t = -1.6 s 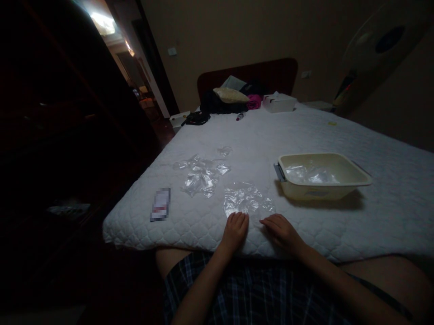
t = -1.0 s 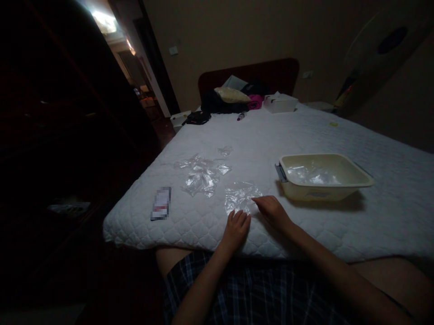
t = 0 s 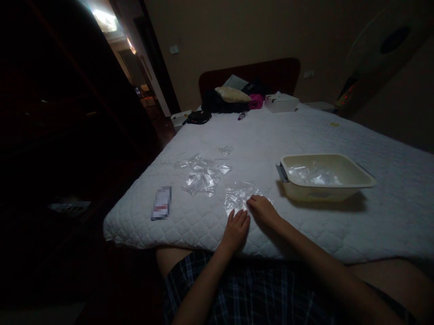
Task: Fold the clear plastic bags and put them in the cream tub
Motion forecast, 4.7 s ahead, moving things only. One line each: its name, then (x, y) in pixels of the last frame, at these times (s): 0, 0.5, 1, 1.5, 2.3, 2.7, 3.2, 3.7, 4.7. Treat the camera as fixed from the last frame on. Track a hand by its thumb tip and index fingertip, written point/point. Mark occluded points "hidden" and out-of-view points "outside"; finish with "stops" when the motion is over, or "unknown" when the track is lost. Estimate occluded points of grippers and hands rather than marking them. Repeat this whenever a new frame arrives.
left hand: (246, 225)/(250, 218) (246, 224)/(251, 217) (245, 221)/(250, 212) (246, 219)/(251, 214) (270, 211)/(271, 210) (271, 208)/(271, 209) (255, 196)/(256, 197) (247, 197)/(245, 194) (223, 192)/(223, 194)
right hand: (250, 206)/(248, 206) (260, 199)/(254, 195) (273, 199)/(269, 197) (255, 210)/(252, 209) (280, 199)/(275, 196) (281, 198)/(278, 195) (267, 208)/(260, 201) (263, 209)/(256, 202) (265, 194)/(262, 190)

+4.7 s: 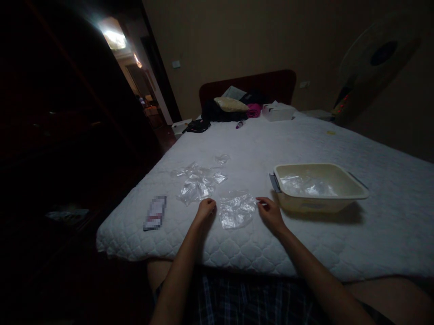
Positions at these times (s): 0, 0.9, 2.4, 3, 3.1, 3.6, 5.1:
clear plastic bag: (237, 209) (238, 213) stops
left hand: (217, 202)/(217, 204) (222, 203)/(221, 209) (223, 207)/(223, 205) (223, 207)/(223, 204) (222, 207)/(223, 203) (227, 210)/(229, 209) (226, 216)/(223, 213)
right hand: (259, 204)/(256, 199) (255, 203)/(255, 203) (252, 202)/(252, 200) (255, 204)/(253, 202) (255, 203)/(254, 201) (249, 204)/(247, 206) (254, 212)/(256, 211)

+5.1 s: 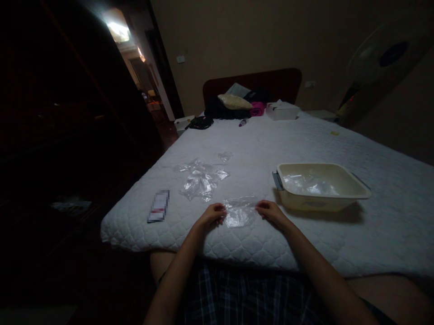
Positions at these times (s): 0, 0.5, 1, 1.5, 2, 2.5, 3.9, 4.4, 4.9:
clear plastic bag: (240, 212) (240, 212) (241, 213) (239, 215) (240, 217) (237, 216) (236, 221) stops
left hand: (229, 212)/(226, 209) (226, 206)/(226, 209) (227, 210)/(225, 209) (225, 211)/(223, 209) (220, 214)/(224, 214) (221, 218)/(224, 206) (225, 240)/(234, 229) (227, 229)/(232, 227) (228, 229)/(232, 226)
right hand: (256, 208)/(258, 208) (257, 206)/(257, 206) (256, 208)/(258, 207) (257, 210)/(258, 209) (260, 213)/(255, 212) (262, 219)/(253, 213) (247, 241)/(242, 220) unknown

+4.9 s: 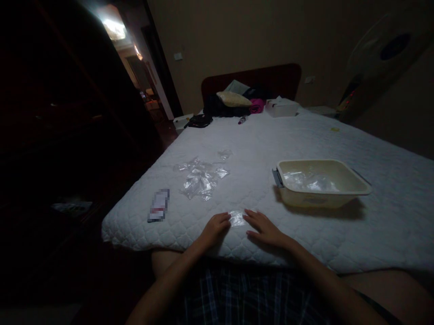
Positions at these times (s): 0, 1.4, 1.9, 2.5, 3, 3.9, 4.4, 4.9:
clear plastic bag: (237, 218) (240, 216) (239, 214) (238, 203) (239, 202) (240, 203) (242, 206) (245, 209)
left hand: (228, 227)/(232, 224) (232, 221)/(237, 216) (233, 220)/(235, 212) (232, 205)/(232, 212) (235, 204)/(233, 211) (234, 212)/(239, 205) (234, 210)/(238, 206) (243, 205)/(241, 207)
right hand: (248, 233)/(243, 217) (249, 216)/(244, 214) (248, 217)/(244, 214) (245, 208)/(247, 206) (246, 205)/(247, 203) (246, 205)/(247, 204) (252, 205)/(251, 197) (252, 202)/(250, 202)

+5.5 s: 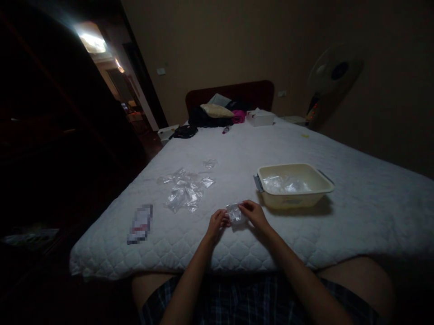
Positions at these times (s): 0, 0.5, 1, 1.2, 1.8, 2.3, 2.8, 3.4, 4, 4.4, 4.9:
clear plastic bag: (235, 215) (276, 178) (271, 183) (269, 185) (269, 185) hidden hidden hidden hidden hidden hidden
clear plastic bag: (207, 181) (207, 181) (207, 181) (207, 181) (207, 181) (207, 181) (207, 181) (211, 186) (222, 212) (217, 209) (230, 210)
left hand: (226, 211)/(228, 213) (227, 213)/(228, 217) (228, 214)/(229, 219) (229, 214)/(229, 220) (228, 213)/(230, 219) (216, 215)/(218, 222) (197, 212)/(199, 215) (198, 213)/(200, 215) (220, 212)/(219, 211) (202, 205)/(210, 214) (217, 215)/(215, 212)
right hand: (239, 206)/(240, 206) (280, 170)/(282, 169) (275, 180)/(275, 178) (273, 180)/(269, 179) (268, 187)/(266, 184) (224, 192)/(221, 187) (217, 207)/(215, 203) (210, 198)/(209, 195) (226, 203)/(223, 208) (229, 202)/(228, 209) (224, 208)/(225, 212)

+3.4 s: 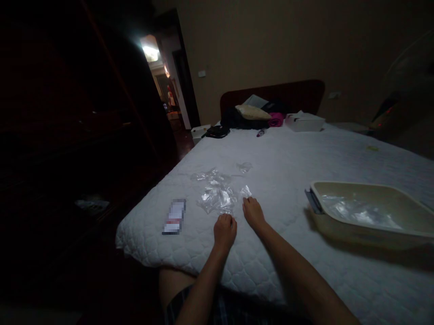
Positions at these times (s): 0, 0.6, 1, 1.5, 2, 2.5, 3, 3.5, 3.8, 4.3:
clear plastic bag: (246, 192) (261, 225) (254, 220) (271, 225) (264, 225) (264, 225) (257, 227) (252, 244) (257, 245) (257, 247)
left hand: (232, 219)/(234, 222) (261, 226)/(258, 224) (240, 212)/(246, 224) (257, 228)/(253, 223) (255, 224)/(255, 222) (250, 223)/(249, 213) (242, 217)/(244, 216) (239, 216)/(247, 217) (242, 217)/(248, 215) (243, 218)/(249, 217)
right hand: (245, 205)/(243, 201) (268, 217)/(263, 221) (273, 216)/(270, 224) (265, 222)/(266, 227) (263, 223)/(262, 224) (265, 225)/(266, 225) (264, 231)/(263, 226) (277, 218)/(271, 216) (279, 219)/(270, 214) (271, 227)/(272, 216)

